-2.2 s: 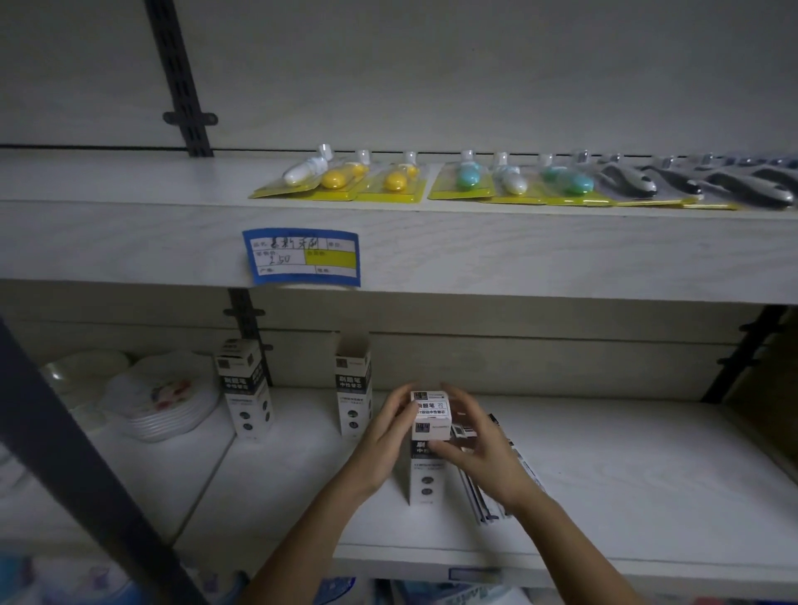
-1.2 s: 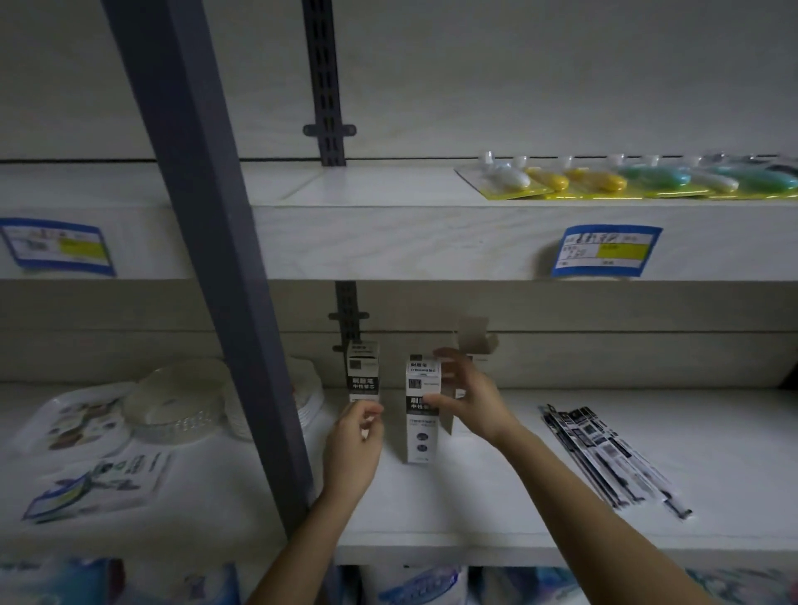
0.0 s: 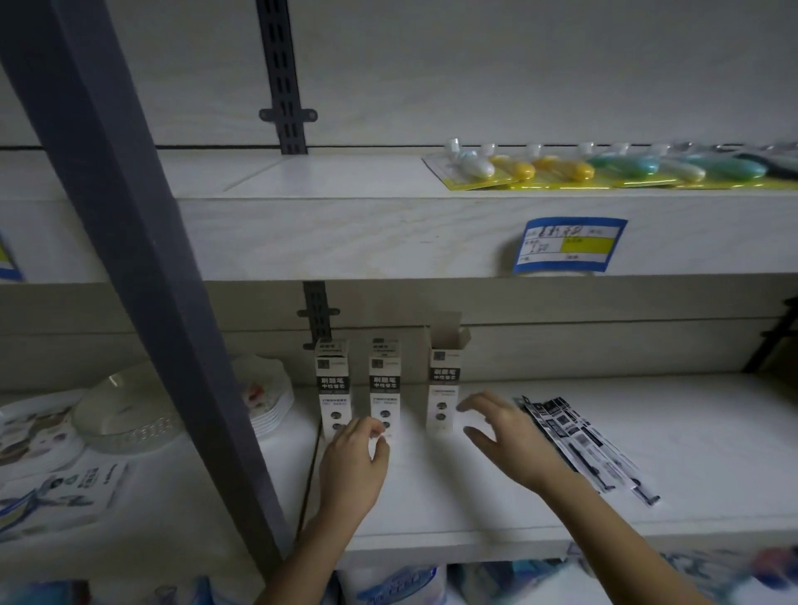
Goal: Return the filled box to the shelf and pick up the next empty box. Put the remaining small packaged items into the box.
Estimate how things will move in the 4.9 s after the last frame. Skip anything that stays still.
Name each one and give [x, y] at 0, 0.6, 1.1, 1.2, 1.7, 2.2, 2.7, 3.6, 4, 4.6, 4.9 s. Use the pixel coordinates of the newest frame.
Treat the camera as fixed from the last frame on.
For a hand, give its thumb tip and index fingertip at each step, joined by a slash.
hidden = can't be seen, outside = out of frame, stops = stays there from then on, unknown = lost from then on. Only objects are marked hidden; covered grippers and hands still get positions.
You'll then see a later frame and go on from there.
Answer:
white and black pen refill box: [444, 380] [446, 377] [452, 388] [458, 391] [555, 401] [581, 403] [580, 392] [588, 381] [604, 377] [597, 381] [587, 383]
packaged pen refill: hidden hidden hidden hidden hidden hidden [596, 445] [650, 395] [749, 328] [652, 361] hidden
left hand: [380, 436]/[385, 424] [467, 396]/[431, 361] [471, 385]/[448, 368] [475, 388]/[455, 372] [575, 423]/[547, 384] [607, 421]/[567, 387] [596, 413]/[572, 387] [605, 396]/[569, 364] [621, 387]/[588, 351] [618, 388]/[583, 355] [609, 392]/[568, 362]
right hand: [464, 425]/[456, 406] [576, 443]/[559, 436] [585, 444]/[568, 437] [585, 444]/[568, 438] [647, 448]/[627, 437] [676, 451]/[658, 451] [590, 427]/[594, 424] [649, 394]/[647, 389] [736, 336]/[732, 328] [663, 365]/[650, 352] [653, 377]/[644, 372]

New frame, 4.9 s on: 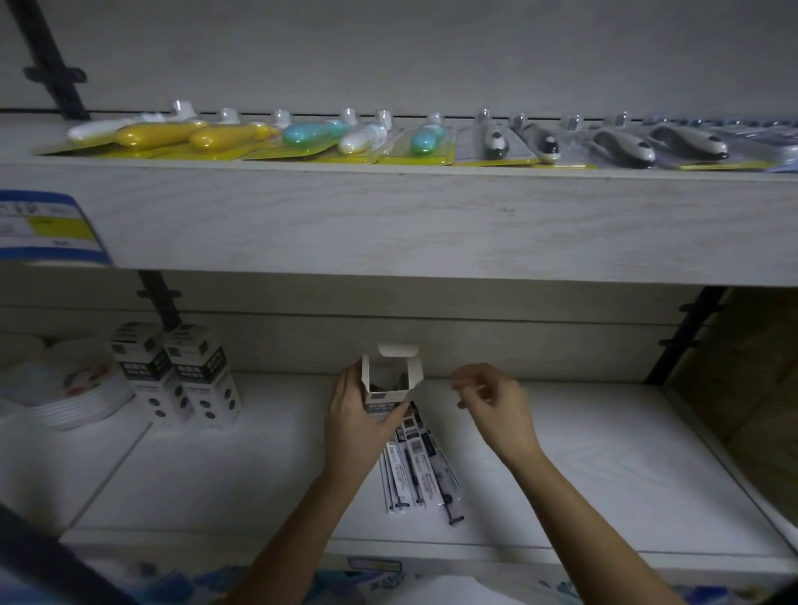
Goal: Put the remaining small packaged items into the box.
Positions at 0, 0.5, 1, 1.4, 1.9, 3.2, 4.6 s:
white and black pen refill box: [388, 388] [373, 400] [366, 401] [390, 396] [403, 394] [377, 397] [393, 395]
packaged pen refill: hidden [434, 460] [437, 455] [460, 435] [501, 371] hidden hidden
packaged pen refill: hidden hidden hidden [443, 474] [443, 474] [443, 474] [479, 362]
left hand: [410, 399]/[375, 363] [390, 417]/[359, 384] [385, 412]/[352, 376] [409, 405]/[376, 369] [422, 407]/[385, 365] [395, 413]/[364, 377] [409, 408]/[378, 369]
right hand: [465, 386]/[451, 379] [414, 445]/[433, 441] [429, 435]/[433, 440] [445, 419]/[460, 433] [485, 377]/[481, 370] [439, 438]/[452, 425] [460, 366]/[468, 362]

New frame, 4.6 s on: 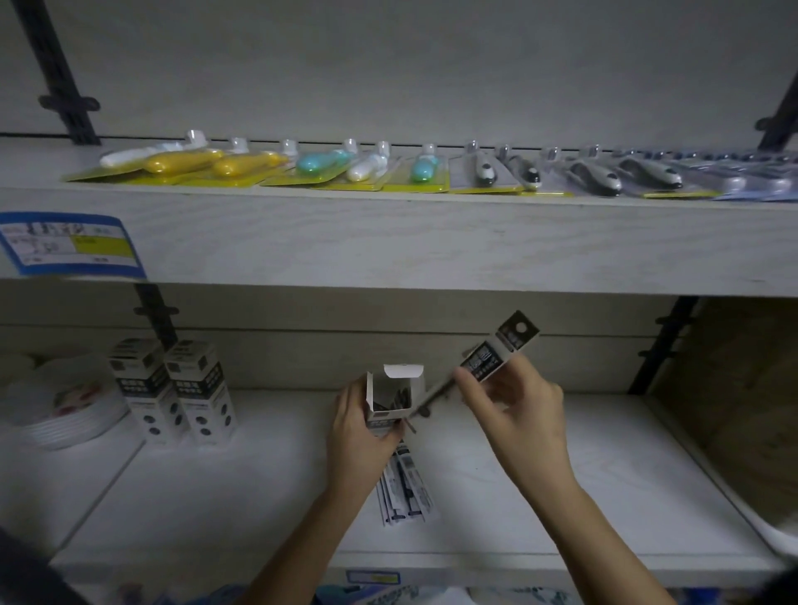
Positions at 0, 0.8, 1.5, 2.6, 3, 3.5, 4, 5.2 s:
white and black pen refill box: [390, 405] [390, 403] [364, 412] [379, 415] [396, 412] [390, 411] [388, 406] [366, 410]
packaged pen refill: hidden hidden [413, 466] [463, 428] [477, 372] [417, 382] hidden hidden
packaged pen refill: hidden hidden hidden [414, 481] [414, 481] [414, 481] [414, 481] [426, 466]
left hand: [406, 419]/[375, 381] [408, 413]/[381, 378] [383, 428]/[352, 394] [393, 429]/[366, 399] [413, 425]/[389, 389] [413, 419]/[388, 388] [405, 420]/[374, 386] [383, 422]/[353, 394]
right hand: [456, 373]/[464, 369] [410, 379]/[418, 354] [411, 441]/[419, 445] [456, 425]/[454, 425] [455, 376]/[446, 389] [409, 395]/[410, 405] [438, 396]/[431, 391] [424, 467]/[426, 458]

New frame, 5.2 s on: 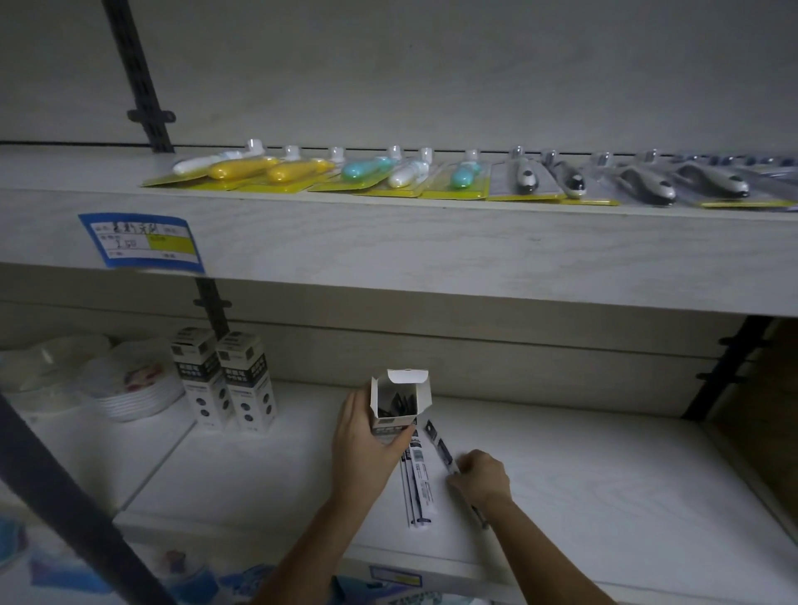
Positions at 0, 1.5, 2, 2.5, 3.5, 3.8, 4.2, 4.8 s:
white and black pen refill box: [397, 410] [428, 408] [393, 404] [391, 405] [425, 405] [433, 406] [438, 407] [428, 408]
packaged pen refill: [421, 476] [421, 476] [421, 476] [421, 466] [492, 414] [502, 346] [475, 347] hidden
left hand: [413, 424]/[385, 394] [446, 424]/[420, 384] [413, 424]/[381, 389] [410, 426]/[381, 396] [438, 424]/[417, 392] [451, 422]/[427, 385] [459, 421]/[432, 379] [448, 426]/[422, 392]
right hand: [453, 474]/[455, 465] [467, 373]/[468, 366] [450, 426]/[452, 416] [423, 447]/[432, 444] [492, 418]/[498, 431] [495, 368]/[497, 372] [467, 367]/[468, 373] [456, 389]/[457, 382]

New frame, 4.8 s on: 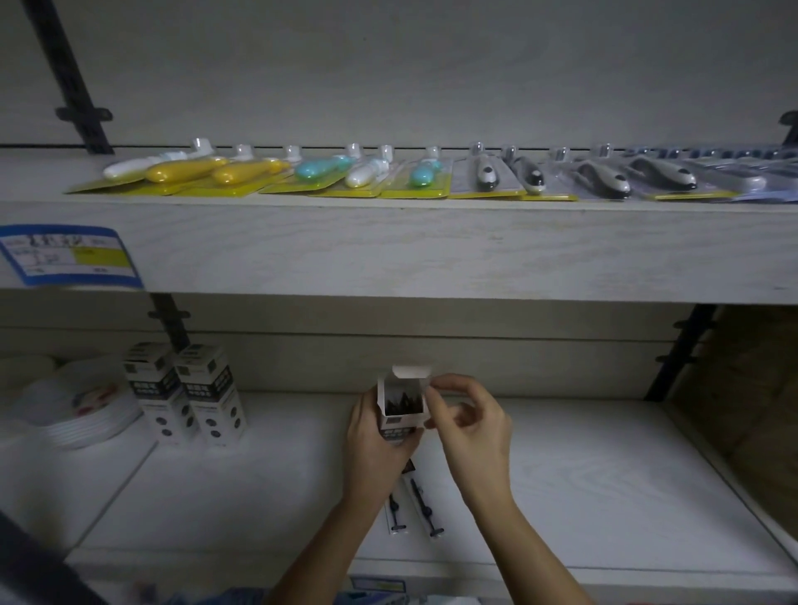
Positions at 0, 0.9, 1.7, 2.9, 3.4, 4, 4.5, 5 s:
white and black pen refill box: [403, 410] [366, 419] [399, 416] [393, 422] [379, 421] [356, 422] [364, 417] [387, 411]
packaged pen refill: [421, 498] [418, 482] [464, 383] [415, 396] hidden hidden hidden hidden
packaged pen refill: [394, 504] [394, 504] [394, 504] [394, 504] [394, 504] [395, 478] [435, 463] [459, 377]
left hand: [424, 428]/[396, 395] [386, 441]/[359, 408] [416, 437]/[391, 414] [413, 440]/[386, 411] [402, 440]/[372, 407] [375, 443]/[348, 411] [382, 439]/[357, 406] [403, 429]/[380, 396]
right hand: [430, 391]/[430, 384] [414, 469]/[420, 470] [468, 377]/[462, 392] [402, 401]/[413, 392] [410, 392]/[411, 394] [381, 467]/[407, 445] [429, 462]/[431, 463] [438, 375]/[434, 373]

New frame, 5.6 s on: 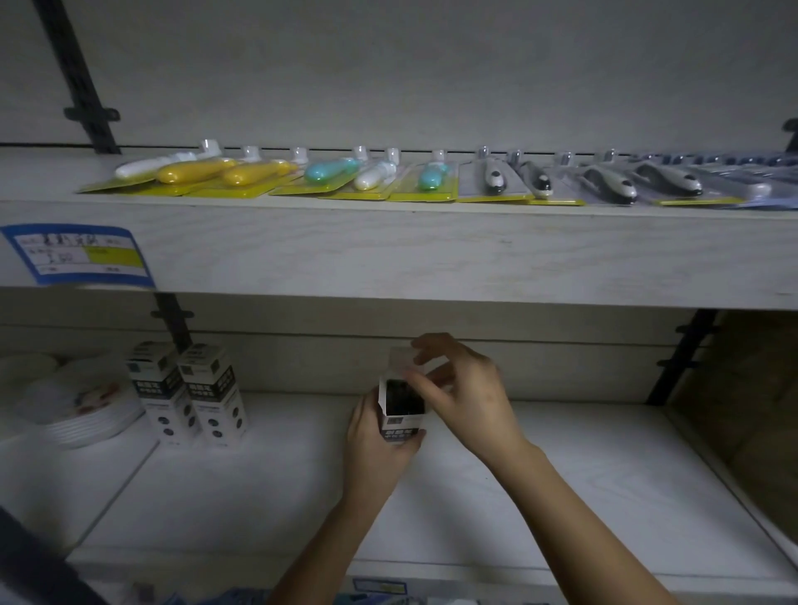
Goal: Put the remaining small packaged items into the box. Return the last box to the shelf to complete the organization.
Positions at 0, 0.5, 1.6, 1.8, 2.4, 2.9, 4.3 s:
white and black pen refill box: [401, 412] [396, 416] [372, 446] [371, 446] [369, 452] [372, 453] [244, 400]
left hand: [423, 433]/[396, 393] [420, 440]/[392, 407] [370, 399]/[386, 387] [373, 396]/[387, 386] [367, 398]/[382, 377] [370, 408]/[371, 374] [187, 419]/[196, 413]
right hand: [401, 366]/[412, 345] [447, 380]/[438, 370] [391, 397]/[388, 370] [397, 394]/[377, 369] [378, 403]/[366, 390] [369, 428]/[375, 390] [241, 401]/[264, 364]

